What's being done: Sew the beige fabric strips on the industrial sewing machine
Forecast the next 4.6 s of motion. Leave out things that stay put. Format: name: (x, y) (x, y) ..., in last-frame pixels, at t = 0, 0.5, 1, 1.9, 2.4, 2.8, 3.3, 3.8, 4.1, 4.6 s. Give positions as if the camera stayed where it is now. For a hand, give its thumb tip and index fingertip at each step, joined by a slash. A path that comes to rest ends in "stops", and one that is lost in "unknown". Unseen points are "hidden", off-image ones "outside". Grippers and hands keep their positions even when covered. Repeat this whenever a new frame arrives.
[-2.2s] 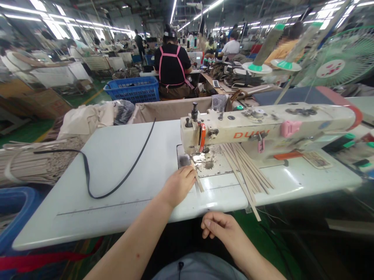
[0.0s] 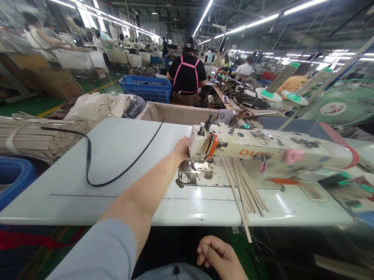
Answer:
long beige fabric strip: hidden hidden hidden (156, 203) (151, 200) (152, 212) (134, 228) (151, 218) (134, 233) (154, 222)
right hand: (201, 241)/(199, 253) (198, 242)/(196, 254) (196, 242)/(194, 254) (154, 186)/(153, 187) (160, 171)/(158, 174) (154, 190)/(149, 197) (126, 273)/outside (151, 199)/(149, 201) outside (158, 194)/(153, 195)

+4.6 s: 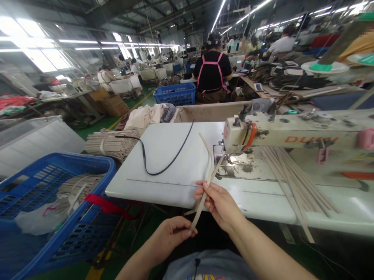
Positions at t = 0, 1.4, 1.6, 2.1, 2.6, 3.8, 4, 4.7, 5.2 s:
long beige fabric strip: (201, 205) (204, 203) (211, 198) (223, 200) (227, 204) (233, 213) (237, 213) (223, 211) (223, 211)
black strap: (153, 174) (153, 174) (153, 174) (169, 171) (192, 182) (195, 177) (195, 177) (217, 202) (218, 205)
left hand: (192, 232)/(196, 233) (203, 184)/(201, 180) (187, 172)/(189, 173) (174, 171)/(173, 172) (198, 188)/(197, 171) (197, 180)/(199, 177) (195, 176)/(200, 177) (217, 198)/(218, 207) (218, 201)/(219, 209)
right hand: (202, 181)/(197, 183) (203, 204)/(198, 204) (209, 201)/(206, 203) (222, 200)/(216, 200) (224, 209)/(229, 217) (239, 202)/(230, 197) (237, 201)/(227, 202) (225, 206)/(219, 210) (223, 207)/(219, 212)

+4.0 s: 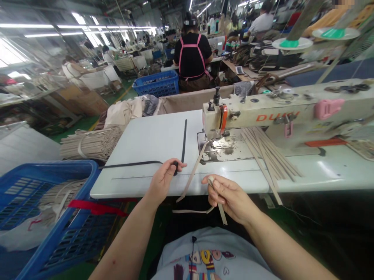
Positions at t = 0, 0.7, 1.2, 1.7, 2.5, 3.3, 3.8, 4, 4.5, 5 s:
long beige fabric strip: (214, 191) (203, 192) (204, 192) stops
black strap: (175, 166) (197, 185) (199, 188) (199, 189) stops
left hand: (176, 165)/(181, 165) (198, 182)/(200, 190) (199, 185)/(201, 191) stops
right hand: (213, 181)/(205, 184) (205, 188)/(200, 192) (204, 189)/(201, 194) (205, 190)/(201, 195) stops

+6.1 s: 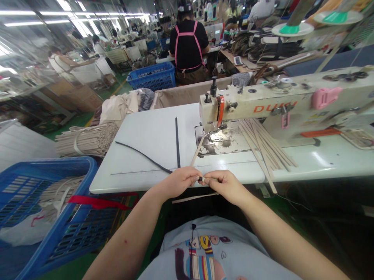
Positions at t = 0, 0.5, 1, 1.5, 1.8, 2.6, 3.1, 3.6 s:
long beige fabric strip: (204, 181) (204, 182) (202, 181) (206, 187) (213, 192) (210, 189) (137, 165) (178, 107)
black strap: (200, 179) (186, 167) (161, 156) (158, 164) stops
left hand: (199, 176)/(201, 182) (189, 168)/(192, 169) (167, 161)/(172, 154) (189, 173)/(187, 165) (188, 171)/(188, 169) (164, 199)/(160, 203) unknown
right hand: (206, 181)/(202, 186) (204, 179)/(204, 185) (201, 176)/(199, 178) (205, 182)/(204, 185) (211, 183)/(210, 186) (225, 168)/(218, 168) outside (161, 16)/outside

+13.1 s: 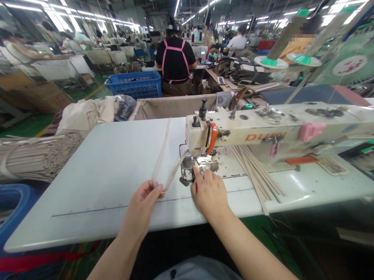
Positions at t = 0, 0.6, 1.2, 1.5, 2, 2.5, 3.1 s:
long beige fabric strip: (165, 189) (163, 217) (166, 220) (163, 219) (163, 223) (167, 231) (169, 231)
pink thread snips: (274, 148) (274, 148) (274, 148) (274, 148) (276, 146) (195, 192) (195, 171)
left hand: (162, 184)/(160, 190) (163, 208)/(160, 217) (164, 214)/(161, 222) (164, 218)/(159, 224) (163, 228)/(160, 233) (167, 237)/(167, 238) (169, 238)/(169, 238)
right hand: (196, 181)/(195, 167) (196, 177)/(197, 167) (234, 176)/(232, 173) (268, 160)/(279, 152) (268, 154)/(268, 156) (181, 197)/(183, 190) (183, 177)/(185, 185)

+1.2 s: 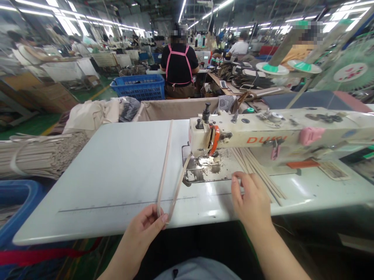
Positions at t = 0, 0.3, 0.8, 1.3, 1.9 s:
long beige fabric strip: (168, 218) (166, 217) (165, 221) (170, 229) (171, 229)
pink thread snips: (275, 151) (275, 151) (276, 149) (197, 192) (197, 172)
left hand: (167, 212)/(164, 220) (166, 216)/(161, 222) (165, 226)/(163, 230) (169, 234)/(169, 236) (171, 236)/(171, 236)
right hand: (236, 177)/(233, 175) (269, 163)/(279, 155) (269, 156)/(268, 159) (183, 197)/(185, 190) (186, 177)/(188, 185)

